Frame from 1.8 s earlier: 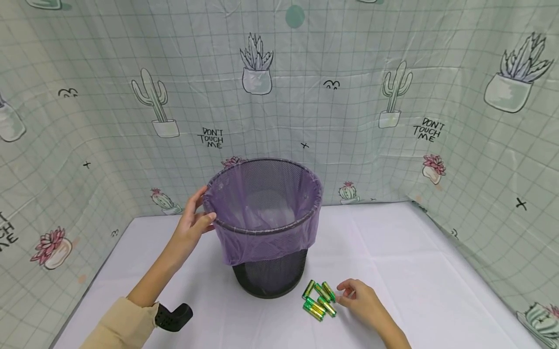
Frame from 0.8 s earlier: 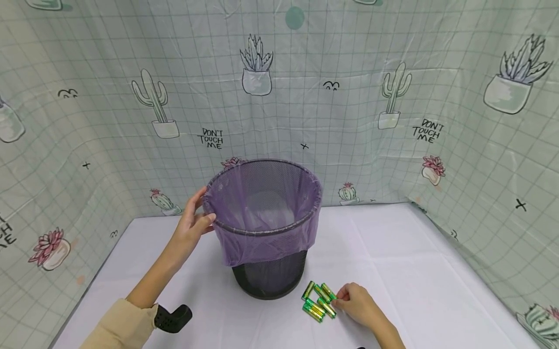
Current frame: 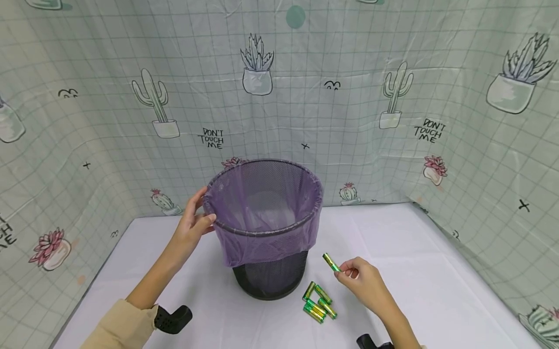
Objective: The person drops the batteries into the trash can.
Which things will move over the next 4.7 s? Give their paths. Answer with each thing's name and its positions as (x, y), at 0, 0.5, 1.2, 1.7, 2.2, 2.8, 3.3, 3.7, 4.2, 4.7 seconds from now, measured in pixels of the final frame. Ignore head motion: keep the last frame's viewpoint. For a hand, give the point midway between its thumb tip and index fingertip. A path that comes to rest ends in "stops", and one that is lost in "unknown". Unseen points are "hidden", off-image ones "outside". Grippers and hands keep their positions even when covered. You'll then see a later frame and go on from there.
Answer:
green and gold battery: (331, 263) (336, 224) (294, 210) (288, 210) (286, 211) hidden hidden hidden hidden hidden
right hand: (339, 271) (343, 235) (305, 222) (300, 221) (299, 221) (302, 223) (322, 241) (330, 267) (333, 296) (336, 305)

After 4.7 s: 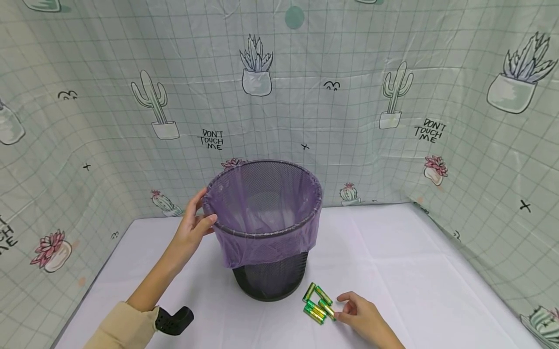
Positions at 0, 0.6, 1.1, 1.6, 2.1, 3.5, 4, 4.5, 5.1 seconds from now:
green and gold battery: (327, 309) (327, 309) (328, 309) (329, 310) (329, 296) (296, 221) hidden hidden hidden
right hand: (336, 306) (336, 313) (337, 314) (337, 313) (338, 298) (310, 226) (304, 223) (311, 235) (324, 273)

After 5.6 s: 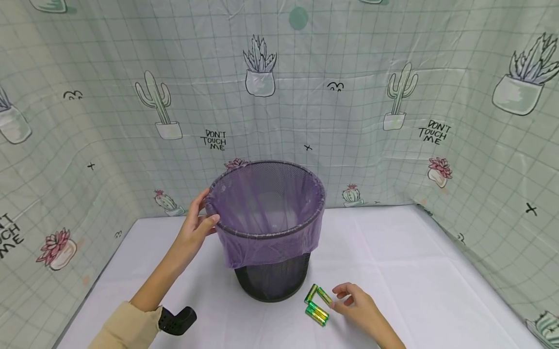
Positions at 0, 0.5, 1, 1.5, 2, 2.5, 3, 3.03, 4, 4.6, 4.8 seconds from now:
green and gold battery: (325, 297) (325, 297) (325, 297) (323, 298) (323, 302) (320, 306) (324, 289) (324, 286) (309, 225) (280, 226) hidden
right hand: (333, 296) (334, 304) (333, 303) (330, 305) (331, 309) (332, 308) (336, 288) (337, 286) (325, 231) (286, 227) (284, 227)

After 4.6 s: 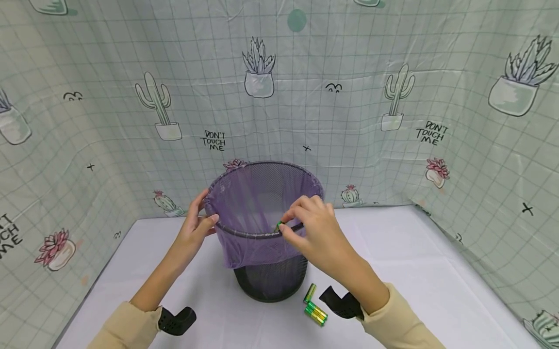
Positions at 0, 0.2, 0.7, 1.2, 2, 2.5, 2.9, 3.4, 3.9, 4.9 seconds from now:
right hand: (285, 227) (283, 226) (300, 223) (320, 249) (325, 296) (329, 312) (329, 314) (325, 312) (320, 309) (322, 300)

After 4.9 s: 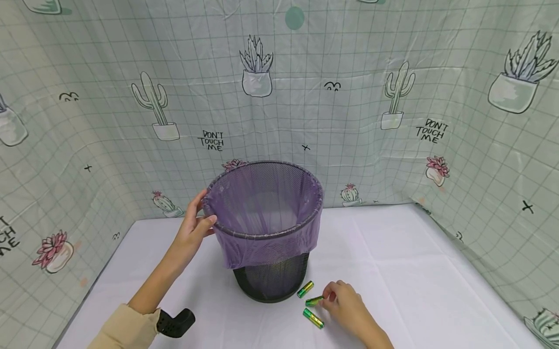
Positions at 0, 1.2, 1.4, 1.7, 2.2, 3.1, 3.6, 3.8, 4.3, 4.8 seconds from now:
green and gold battery: (315, 301) (306, 216) (298, 213) (291, 216) hidden hidden hidden hidden hidden hidden
right hand: (322, 300) (314, 211) (302, 209) (293, 217) (290, 225) (318, 252) (320, 303) (321, 321) stops

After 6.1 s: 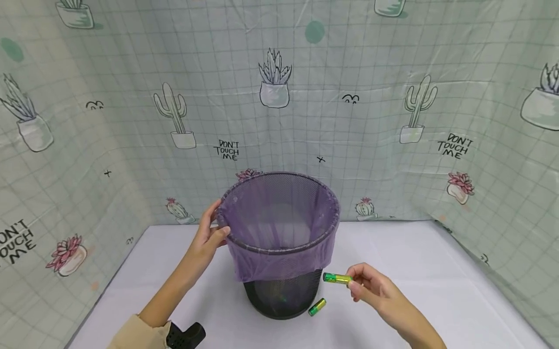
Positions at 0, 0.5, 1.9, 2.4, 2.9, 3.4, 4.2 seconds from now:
green and gold battery: (337, 278) (327, 227) hidden hidden hidden hidden hidden
right hand: (349, 280) (341, 232) (319, 226) (339, 236) (325, 283) (322, 305) (332, 310)

